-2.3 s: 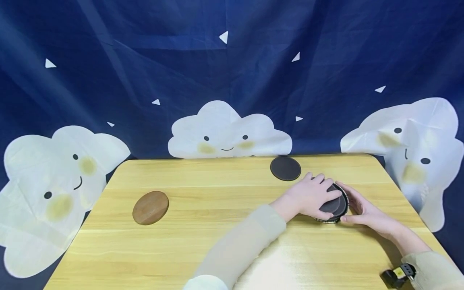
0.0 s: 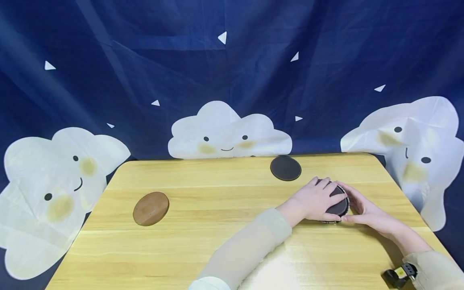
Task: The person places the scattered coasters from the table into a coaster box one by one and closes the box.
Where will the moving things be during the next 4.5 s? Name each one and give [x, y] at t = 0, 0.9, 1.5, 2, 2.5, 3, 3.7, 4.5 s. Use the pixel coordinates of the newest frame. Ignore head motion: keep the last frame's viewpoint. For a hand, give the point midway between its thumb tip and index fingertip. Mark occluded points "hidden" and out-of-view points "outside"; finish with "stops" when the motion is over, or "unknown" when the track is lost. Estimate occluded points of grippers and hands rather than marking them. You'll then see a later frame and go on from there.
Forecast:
left hand: [344, 208] [320, 191] [301, 183] [296, 180] [297, 176] [299, 174] [299, 174] [297, 178]

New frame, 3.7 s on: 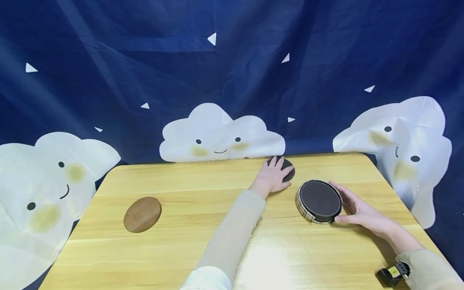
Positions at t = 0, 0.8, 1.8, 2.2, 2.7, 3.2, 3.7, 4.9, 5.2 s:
dark round coaster: [280, 169] [279, 175] [277, 178] [284, 176] [299, 180] [314, 190] [321, 197] stops
left hand: [293, 175] [291, 178] [289, 182] [296, 181] [312, 187] [328, 199] [338, 207] stops

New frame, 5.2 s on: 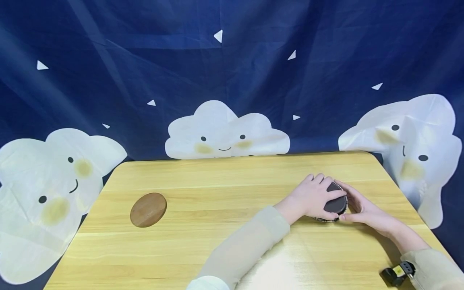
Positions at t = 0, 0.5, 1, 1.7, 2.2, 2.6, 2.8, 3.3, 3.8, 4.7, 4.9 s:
left hand: [342, 206] [340, 203] [323, 193] [282, 190] [256, 193] [240, 195] [235, 196] [214, 198] [194, 200] [164, 203] [163, 203]

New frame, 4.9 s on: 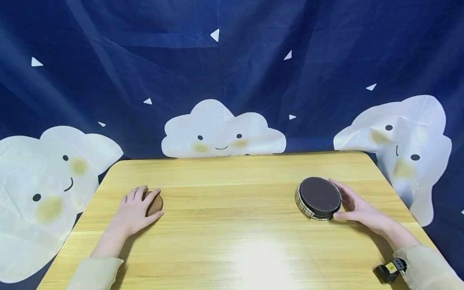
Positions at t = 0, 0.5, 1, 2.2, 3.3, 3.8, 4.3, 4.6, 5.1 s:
brown round coaster: [144, 207] [145, 206] [144, 207] [179, 202] [215, 195] [236, 192] [260, 189] [275, 188] [300, 183]
left hand: [159, 202] [160, 203] [159, 203] [193, 202] [229, 197] [251, 195] [274, 195] [289, 193] [313, 190]

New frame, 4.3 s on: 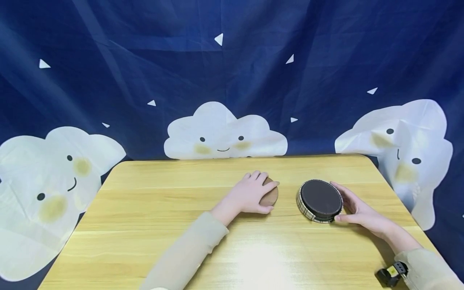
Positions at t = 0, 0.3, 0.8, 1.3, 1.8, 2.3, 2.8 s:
brown round coaster: [261, 191] [276, 189] [301, 185] [314, 191] [323, 196] [325, 196] hidden
left hand: [275, 197] [290, 195] [314, 192] [329, 199] [340, 202] [343, 203] unknown

